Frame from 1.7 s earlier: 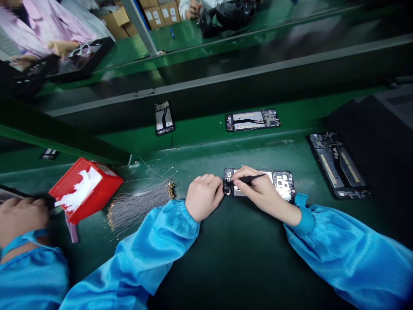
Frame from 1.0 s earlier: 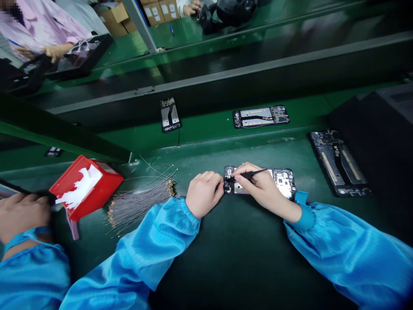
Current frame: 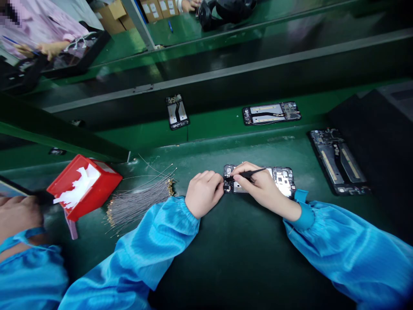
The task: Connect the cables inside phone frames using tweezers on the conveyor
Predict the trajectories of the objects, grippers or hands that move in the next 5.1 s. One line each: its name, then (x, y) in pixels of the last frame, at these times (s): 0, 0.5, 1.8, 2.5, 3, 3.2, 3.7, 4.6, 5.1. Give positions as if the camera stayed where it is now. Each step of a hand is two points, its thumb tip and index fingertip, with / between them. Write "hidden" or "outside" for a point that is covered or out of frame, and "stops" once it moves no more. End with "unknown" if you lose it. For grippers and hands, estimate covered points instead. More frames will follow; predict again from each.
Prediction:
black tweezers: (248, 173) (242, 187) (313, 199) (314, 202) (306, 214) (305, 203) (278, 190) (277, 186) (276, 186)
phone frame: (259, 181) (260, 181) (242, 179) stops
left hand: (221, 183)/(221, 186) (215, 178)/(215, 178) (256, 196)/(250, 199) (256, 196)/(250, 198) (256, 196)/(251, 198) (256, 195)/(252, 197) (254, 189)/(256, 191) (256, 197)/(264, 195) (256, 204)/(266, 200)
right hand: (237, 176)/(233, 178) (231, 187)/(227, 190) (287, 198)/(294, 197) (286, 200)/(287, 200) (284, 208)/(280, 208) (286, 203)/(283, 205) (272, 193)/(255, 173) (272, 192)/(257, 170) (272, 193)/(257, 169)

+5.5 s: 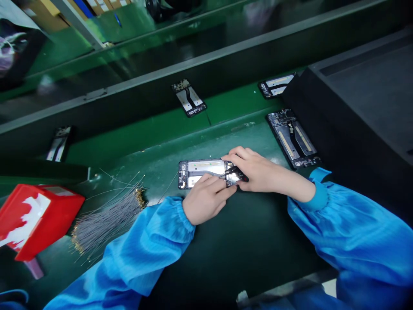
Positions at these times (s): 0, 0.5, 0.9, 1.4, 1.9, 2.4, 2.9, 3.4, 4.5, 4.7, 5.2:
black tweezers: (239, 173) (240, 171) (238, 171) (237, 170) (231, 167) (229, 169) (220, 172) (221, 178) hidden hidden (216, 191)
phone frame: (210, 174) (204, 174) (204, 174) (203, 176) (198, 176) (198, 178) (196, 179) (193, 180) (164, 102) stops
phone frame: (189, 98) (189, 98) (189, 98) (189, 98) (189, 98) (189, 98) (189, 98) (189, 98) (226, 77) (232, 91) (224, 173)
left hand: (225, 194)/(235, 187) (217, 192)/(229, 186) (218, 192)/(227, 187) (217, 192)/(228, 187) (214, 189)/(224, 190) (212, 185)/(222, 186) (211, 181)/(214, 183) (210, 191)/(216, 194) (168, 172)/(177, 170) (178, 172)/(186, 171) (184, 174)/(191, 175)
right hand: (241, 180)/(222, 162) (238, 180)/(223, 161) (238, 181)/(223, 162) (235, 180)/(223, 162) (230, 180)/(225, 163) (228, 179)/(221, 164) (226, 179)/(221, 167) (228, 181)/(221, 168) (232, 95)/(242, 87) (234, 113)/(243, 106) (210, 190)/(213, 181)

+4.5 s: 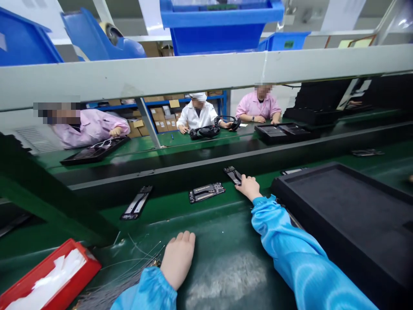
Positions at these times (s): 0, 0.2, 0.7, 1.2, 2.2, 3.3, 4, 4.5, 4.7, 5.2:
black tweezers: hidden hidden (228, 278) (226, 239) (230, 239) stops
phone frame: (234, 177) (239, 186) (237, 242) (225, 237) (223, 235) stops
left hand: (184, 245)/(191, 245) (193, 247)/(199, 247) (198, 249)/(205, 251) (205, 256)/(208, 258) (212, 256)/(209, 265) (214, 258)/(210, 270) stops
right hand: (238, 184)/(244, 179) (240, 196)/(246, 192) (222, 276)/(225, 264) (220, 243)/(217, 244) (223, 246)/(221, 243) (223, 248)/(221, 246) stops

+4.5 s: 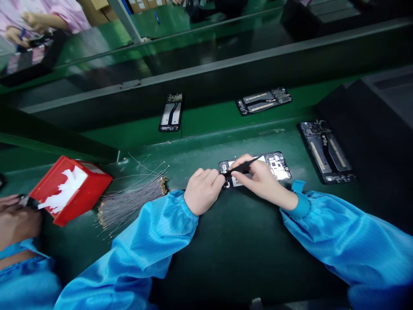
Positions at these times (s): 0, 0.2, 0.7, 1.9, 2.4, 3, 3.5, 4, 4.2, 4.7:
black tweezers: (243, 166) (243, 166) (243, 167) (291, 168) (295, 190) (293, 193) (286, 212) (268, 186) stops
phone frame: (254, 171) (255, 171) (254, 171) (238, 173) (232, 174) stops
thin gray coaxial cable: hidden hidden hidden (245, 206) (253, 192) (254, 192) (254, 193) hidden hidden hidden
left hand: (223, 178)/(217, 186) (223, 179)/(218, 187) (223, 179)/(218, 186) (233, 195)/(229, 196) (245, 191)/(243, 192) (245, 191)/(242, 193) (246, 191)/(243, 192) (246, 186)/(244, 188) (246, 185)/(246, 185) (244, 196)/(254, 195)
right hand: (235, 172)/(233, 169) (234, 173)/(232, 170) (234, 174)/(232, 171) (276, 174)/(278, 174) (277, 195)/(278, 189) (275, 196)/(277, 192) (271, 207)/(269, 210) (262, 189)/(252, 171) (262, 188)/(251, 170) (263, 187)/(253, 173)

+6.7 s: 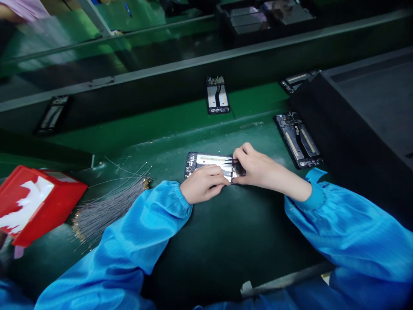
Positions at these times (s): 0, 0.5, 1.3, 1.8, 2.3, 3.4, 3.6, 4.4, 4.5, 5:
black tweezers: (234, 164) (234, 165) (230, 166) (234, 138) hidden (228, 158) (221, 158) (226, 158) (226, 158) (226, 163)
phone frame: (216, 168) (215, 169) (214, 170) (221, 172) (204, 97) stops
phone frame: (217, 95) (217, 95) (217, 95) (217, 95) (240, 86) (239, 161) (237, 160) stops
thin gray coaxial cable: hidden hidden hidden hidden hidden (155, 173) (160, 181) stops
left hand: (223, 183)/(229, 186) (220, 179)/(226, 181) (220, 183)/(222, 188) (228, 204)/(232, 201) (220, 162)/(219, 145) (202, 167)/(209, 165) (200, 170)/(206, 166) (204, 173)/(205, 176) stops
right hand: (236, 178)/(236, 164) (235, 178)/(235, 164) (234, 178)/(232, 162) (226, 150)/(231, 136) (230, 107)/(242, 97) (218, 160)/(218, 163) (217, 160)/(212, 163) (217, 165)/(215, 163) (217, 165)/(215, 164) (217, 168)/(214, 167)

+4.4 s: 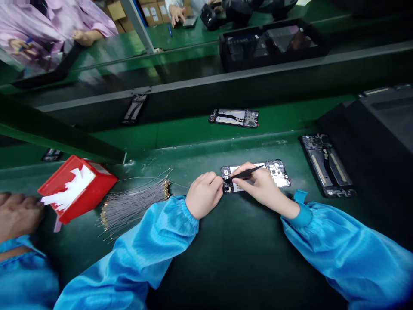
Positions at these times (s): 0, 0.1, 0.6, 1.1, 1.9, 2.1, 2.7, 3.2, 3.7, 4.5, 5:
black tweezers: (245, 173) (245, 173) (245, 179) (285, 164) (286, 190) (290, 188) (288, 187) (288, 187) (283, 202) (258, 186) (256, 182)
phone frame: (255, 177) (255, 177) (254, 177) (254, 177) (227, 183) stops
left hand: (221, 184)/(221, 187) (221, 184)/(220, 187) (221, 185)/(220, 188) (214, 184)/(216, 185) (245, 198)/(243, 199) (244, 194)/(241, 196) (244, 196)/(241, 198) (244, 195)/(241, 198) (243, 196)/(241, 198) (241, 189)/(244, 186) (242, 200)/(249, 196)
right hand: (235, 179)/(233, 177) (235, 179)/(233, 177) (235, 182)/(232, 180) (269, 167)/(268, 166) (269, 193)/(268, 189) (270, 191)/(274, 189) (269, 191)/(268, 188) (269, 191)/(269, 188) (267, 200)/(265, 200) (255, 190)/(243, 172) (255, 189)/(244, 169)

